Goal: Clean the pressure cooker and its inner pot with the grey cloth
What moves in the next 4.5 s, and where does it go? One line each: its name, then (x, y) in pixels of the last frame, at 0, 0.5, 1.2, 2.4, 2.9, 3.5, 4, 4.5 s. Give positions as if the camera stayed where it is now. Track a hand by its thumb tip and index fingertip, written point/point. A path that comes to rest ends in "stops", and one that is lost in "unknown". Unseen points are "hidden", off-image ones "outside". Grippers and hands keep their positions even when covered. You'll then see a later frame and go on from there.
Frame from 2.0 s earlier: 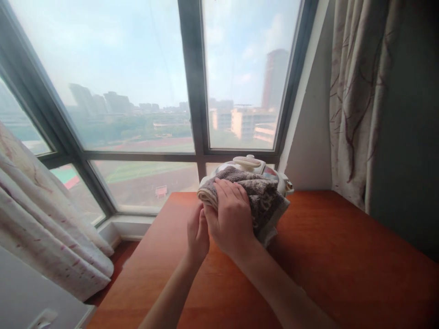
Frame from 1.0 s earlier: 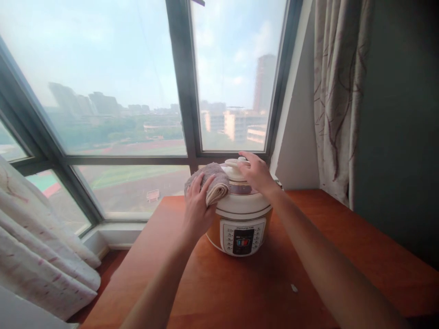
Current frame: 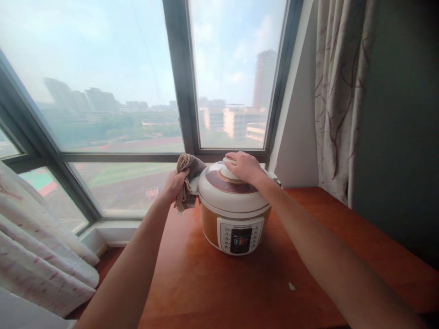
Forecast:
grey folded cloth: (198, 185) (192, 188) (191, 190) stops
white and brown cooker lid: (235, 182) (233, 183) (240, 165) (328, 238) (325, 245) (326, 245) (324, 245) (329, 245)
right hand: (226, 162)/(226, 159) (226, 165)/(226, 159) (234, 146)/(235, 133) (321, 214)/(319, 201) (316, 220)/(317, 208) (315, 221)/(317, 211) (313, 221)/(312, 213) (278, 188)/(273, 187)

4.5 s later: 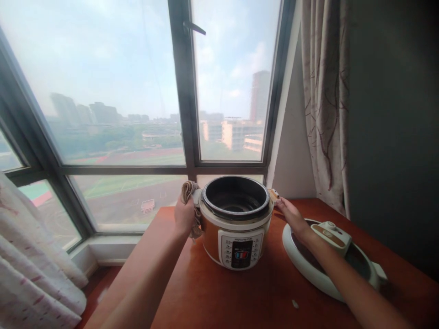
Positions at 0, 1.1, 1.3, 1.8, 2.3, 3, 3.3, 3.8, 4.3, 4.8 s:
grey folded cloth: (191, 203) (197, 189) (198, 181) (211, 175) (207, 165) (191, 178) (185, 243) (198, 264) (200, 264) (199, 258)
gold and white pressure cooker body: (235, 233) (237, 211) (241, 202) stops
black-lined inner pot: (235, 198) (235, 183) (234, 182) (235, 182) (235, 175) (246, 196) (253, 258) (250, 277) (251, 279) (244, 271)
left hand: (190, 195)/(192, 192) (200, 180)/(201, 179) (200, 175)/(201, 175) (215, 181)/(212, 175) (211, 169)/(209, 164) (205, 179)/(200, 170) (202, 237)/(197, 226) (207, 258)/(206, 247) (208, 259)/(210, 249) (205, 251)/(206, 240)
right hand: (277, 199)/(272, 198) (264, 183)/(264, 188) (266, 179)/(267, 176) (255, 181)/(258, 182) (257, 171)/(256, 172) (288, 193)/(279, 178) (302, 247)/(289, 220) (287, 260)/(278, 241) (286, 260)/(276, 245) (278, 252)/(269, 239)

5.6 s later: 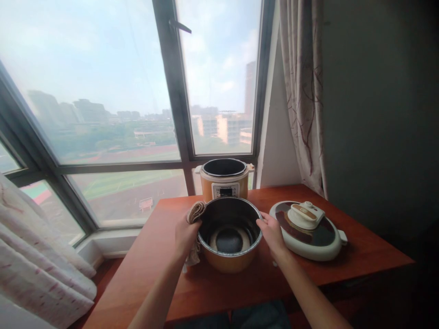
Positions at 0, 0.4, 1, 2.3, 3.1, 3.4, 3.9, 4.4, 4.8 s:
grey folded cloth: (195, 224) (204, 216) (222, 196) (253, 261) (237, 261) (236, 260) (243, 260) (243, 260) (233, 265)
left hand: (199, 221)/(202, 215) (197, 220)/(205, 209) (222, 185)/(224, 182) (225, 263)/(254, 262) (206, 248)/(217, 244) (211, 247)/(210, 260) (203, 239)/(204, 256) (203, 248)/(208, 257) (205, 257)/(209, 271)
right hand: (256, 220)/(251, 212) (256, 220)/(252, 212) (258, 215)/(253, 214) (261, 214)/(258, 210) (237, 277)/(231, 247) (226, 274)/(232, 258) (240, 280)/(241, 260) (235, 277)/(242, 264) (209, 281)/(223, 271)

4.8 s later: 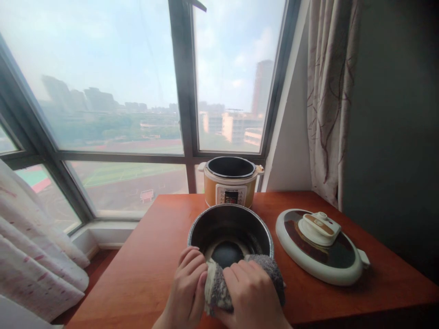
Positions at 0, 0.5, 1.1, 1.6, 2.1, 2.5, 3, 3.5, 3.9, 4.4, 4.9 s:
grey folded cloth: (237, 283) (245, 282) (238, 277) (241, 284) (243, 282) (237, 280) (248, 282) (245, 282) (237, 286) (246, 279) (244, 278)
black-lined inner pot: (230, 247) (224, 254) (227, 245) (229, 250) (226, 250) (230, 248) (227, 252) (230, 250) (229, 249) (225, 251) (228, 248)
left hand: (204, 272)/(207, 291) (189, 248)/(185, 269) (209, 277)/(216, 289) (199, 253)/(196, 278) (205, 276)/(208, 289) (210, 271)/(211, 288) (195, 253)/(193, 276) (210, 279)/(214, 292) (207, 273)/(206, 292) (198, 250)/(186, 268) (209, 275)/(213, 289)
right hand: (207, 302)/(225, 290) (242, 316)/(247, 286) (224, 289)/(237, 283) (237, 309)/(238, 285) (238, 299)/(242, 286) (221, 294)/(231, 286) (245, 310)/(245, 282) (235, 300)/(243, 287) (216, 301)/(223, 288) (248, 303)/(242, 279) (240, 298)/(240, 280)

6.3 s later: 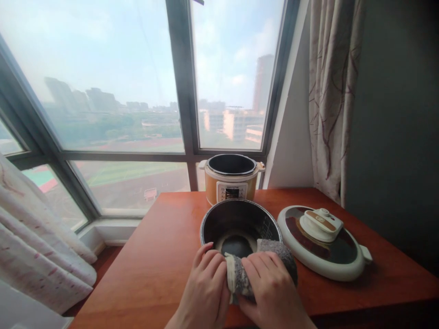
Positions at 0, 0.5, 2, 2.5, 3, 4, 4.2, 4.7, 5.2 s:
grey folded cloth: (252, 272) (245, 275) (256, 263) (254, 265) (243, 273) (246, 274) (245, 272) (251, 268) (248, 268)
black-lined inner pot: (240, 240) (231, 243) (230, 243) (231, 240) (229, 242) stops
left hand: (226, 282)/(233, 284) (203, 259)/(207, 273) (205, 244)/(198, 262) (222, 271)/(224, 282) (214, 263)/(210, 281) (214, 277)/(219, 287) (222, 278)/(228, 288) (202, 243)/(192, 263) (217, 273)/(217, 279)
right hand: (243, 286)/(238, 269) (243, 290)/(236, 272) (272, 281)/(254, 265) (257, 281)/(250, 271) (244, 293)/(236, 278) (247, 291)/(241, 274) (243, 293)/(236, 274) (264, 284)/(247, 267) (252, 284)/(243, 267)

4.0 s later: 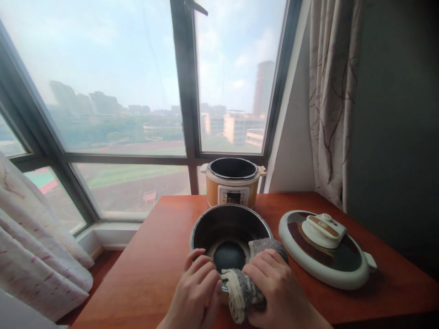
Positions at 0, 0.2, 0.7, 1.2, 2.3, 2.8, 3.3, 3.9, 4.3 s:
grey folded cloth: (249, 281) (248, 279) (253, 275) (251, 274) (255, 269) (247, 281) (250, 286) (255, 275) (249, 287)
black-lined inner pot: (231, 249) (232, 246) (229, 249) (230, 247) (228, 249) (242, 246) (236, 247) (233, 246) (242, 248)
left hand: (217, 283)/(221, 294) (225, 285)/(231, 295) (204, 248)/(194, 268) (219, 279)/(219, 286) (201, 263)/(200, 275) (220, 275)/(225, 286) (207, 252)/(205, 271) (209, 266)/(211, 276) (221, 282)/(225, 293)
right hand: (250, 299)/(244, 281) (246, 301)/(239, 281) (268, 291)/(250, 273) (254, 291)/(245, 273) (271, 287)/(254, 268) (237, 292)/(239, 286) (258, 302)/(246, 279) (258, 291)/(254, 275) (242, 303)/(243, 292)

